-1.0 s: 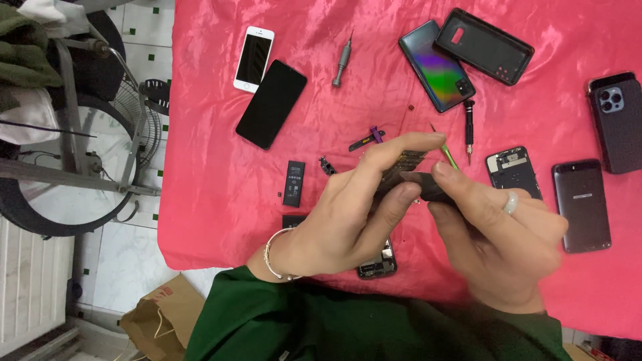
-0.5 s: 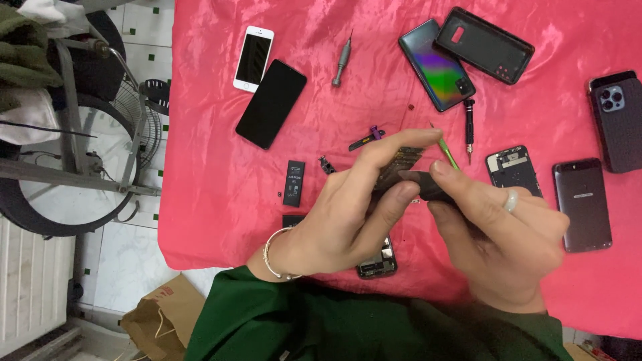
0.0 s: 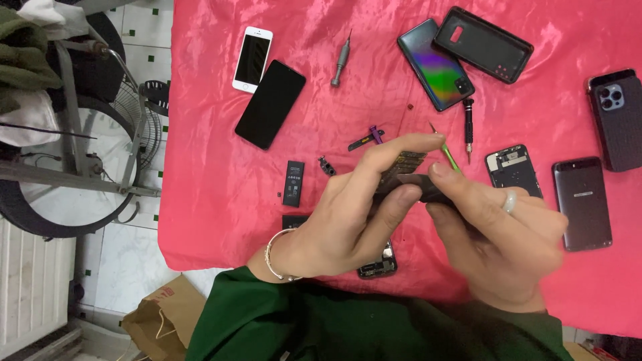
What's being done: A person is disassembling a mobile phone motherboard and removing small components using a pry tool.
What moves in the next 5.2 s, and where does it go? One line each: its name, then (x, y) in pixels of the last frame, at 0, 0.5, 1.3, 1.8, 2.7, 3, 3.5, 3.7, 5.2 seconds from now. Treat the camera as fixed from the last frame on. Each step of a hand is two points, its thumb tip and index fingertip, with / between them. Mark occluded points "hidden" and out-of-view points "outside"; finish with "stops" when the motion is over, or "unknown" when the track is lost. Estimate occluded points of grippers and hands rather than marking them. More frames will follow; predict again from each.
phone motherboard: (395, 172) (394, 175) (409, 184) (373, 183) (362, 190) (381, 184) (386, 168) (381, 162) (442, 163)
black-handled pry tool with metal blade: (429, 188) (442, 189) (465, 170) (572, 170) (443, 213) (432, 207) (427, 194) (421, 187) (503, 140)
left hand: (413, 190)/(425, 138) (402, 189)/(425, 138) (406, 173)/(406, 194) (356, 173)/(380, 185) (343, 189)/(373, 186) (370, 195)/(401, 156) (390, 185)/(402, 141) (386, 175)/(397, 137) (446, 179)/(434, 165)
right hand: (430, 189)/(442, 171) (441, 180)/(459, 169) (436, 185)/(439, 189) (586, 204)/(545, 148) (433, 228)/(440, 190) (418, 221)/(434, 182) (421, 207)/(429, 166) (414, 198)/(429, 162) (464, 146)/(459, 152)

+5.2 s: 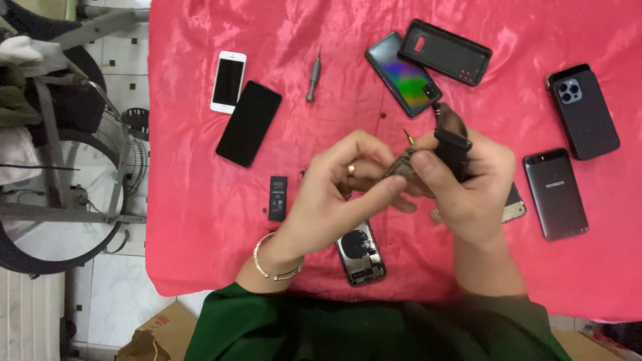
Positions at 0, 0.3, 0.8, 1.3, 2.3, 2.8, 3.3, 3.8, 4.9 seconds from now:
phone motherboard: (399, 169) (368, 151) (351, 172) (356, 177) (363, 178) (367, 181) (371, 182) (371, 179) (360, 182)
black-handled pry tool with metal blade: (452, 143) (452, 151) (398, 182) (392, 194) (402, 196) (406, 195) (406, 196) (404, 195) (481, 159)
left hand: (402, 184)/(390, 172) (366, 165)/(379, 128) (349, 180)/(365, 138) (354, 188)/(372, 145) (376, 191)/(374, 160) (387, 193)/(380, 160) (383, 193)/(381, 152) (381, 194)/(378, 146) (381, 198)/(369, 135)
right hand: (418, 152)/(417, 158) (437, 163)/(416, 158) (398, 187)/(393, 144) (394, 204)/(398, 169) (404, 206)/(403, 174) (408, 203)/(407, 171) (407, 207)/(405, 174) (405, 205)/(403, 177) (469, 165)/(494, 132)

